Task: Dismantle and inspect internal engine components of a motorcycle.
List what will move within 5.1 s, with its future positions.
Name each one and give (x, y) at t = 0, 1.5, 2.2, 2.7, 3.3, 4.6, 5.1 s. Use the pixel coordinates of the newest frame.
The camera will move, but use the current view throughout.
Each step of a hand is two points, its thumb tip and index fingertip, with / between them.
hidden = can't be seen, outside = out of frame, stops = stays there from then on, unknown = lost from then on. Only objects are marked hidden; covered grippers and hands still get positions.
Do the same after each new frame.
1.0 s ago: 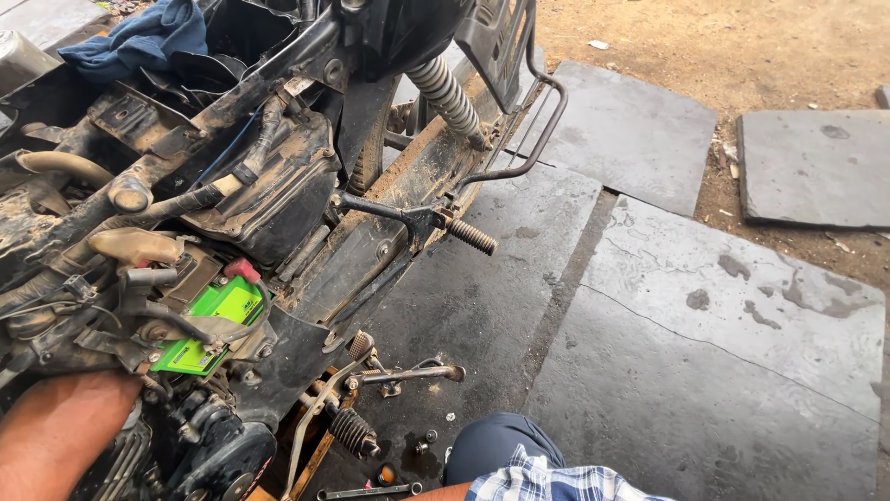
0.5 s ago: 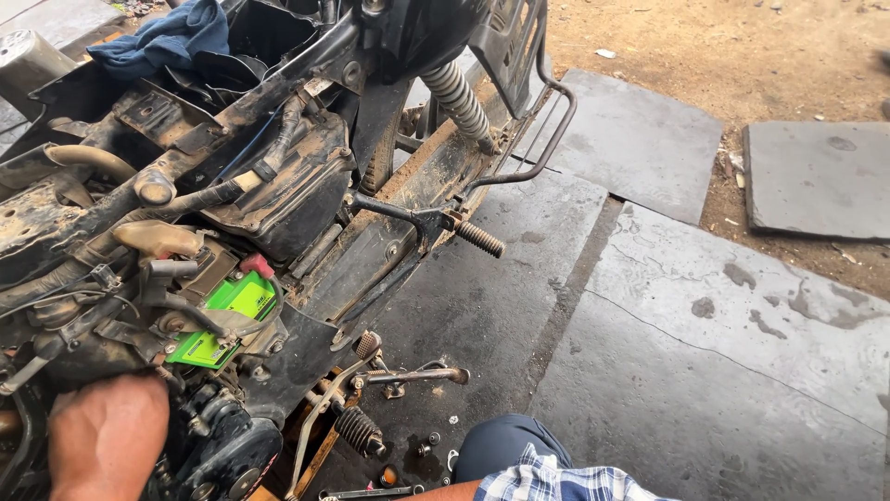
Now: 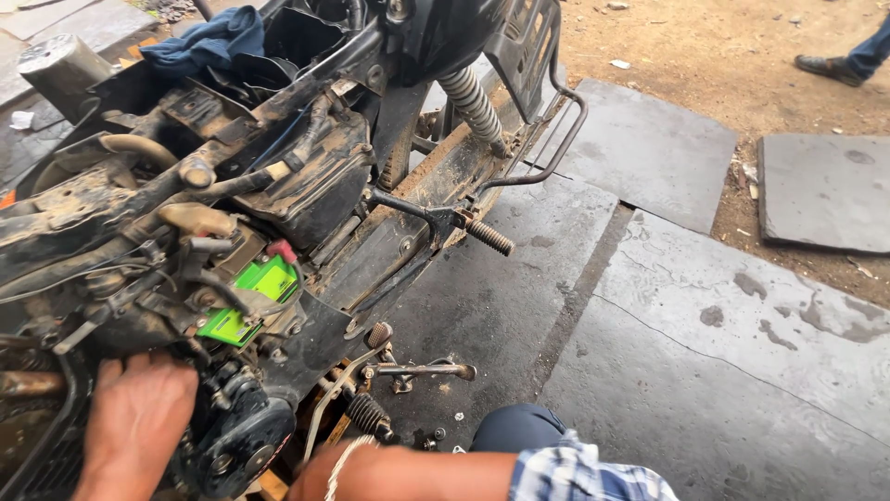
left hand: (171, 388)/(169, 396) (176, 369)/(178, 388) (178, 370)/(175, 375) (179, 362)/(178, 381) (186, 353)/(186, 354) (192, 403)/(185, 382) outside
right hand: outside/(233, 486) outside outside/(334, 494) outside/(345, 492) outside outside outside

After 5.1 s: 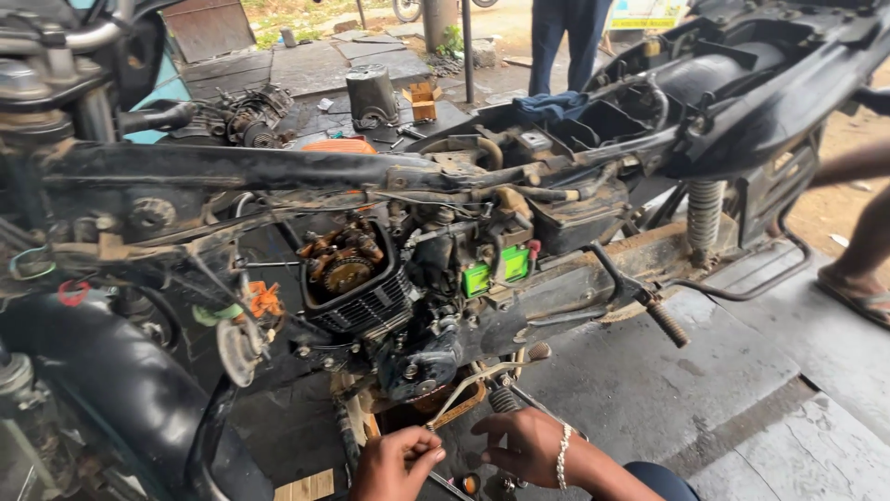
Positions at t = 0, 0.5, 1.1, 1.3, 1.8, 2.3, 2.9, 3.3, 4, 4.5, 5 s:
blue cloth rag: (552, 107) (552, 107) (552, 107) (552, 107) (577, 115) (466, 218) (184, 478) (234, 489) (241, 466) (249, 433) (249, 433)
left hand: (436, 454)/(434, 449) (444, 463)/(439, 396) (437, 426)/(405, 377) (515, 315)/(496, 287) (558, 103)/(568, 99) unknown
right hand: (487, 461)/(476, 438) (452, 457)/(444, 437) (449, 403)/(454, 396) (452, 391)/(456, 383) (444, 430)/(436, 413) (435, 417)/(430, 406) (448, 425)/(442, 417) (442, 436)/(438, 425) (435, 402)/(437, 397) (458, 385)/(457, 379) (500, 377)/(505, 371)

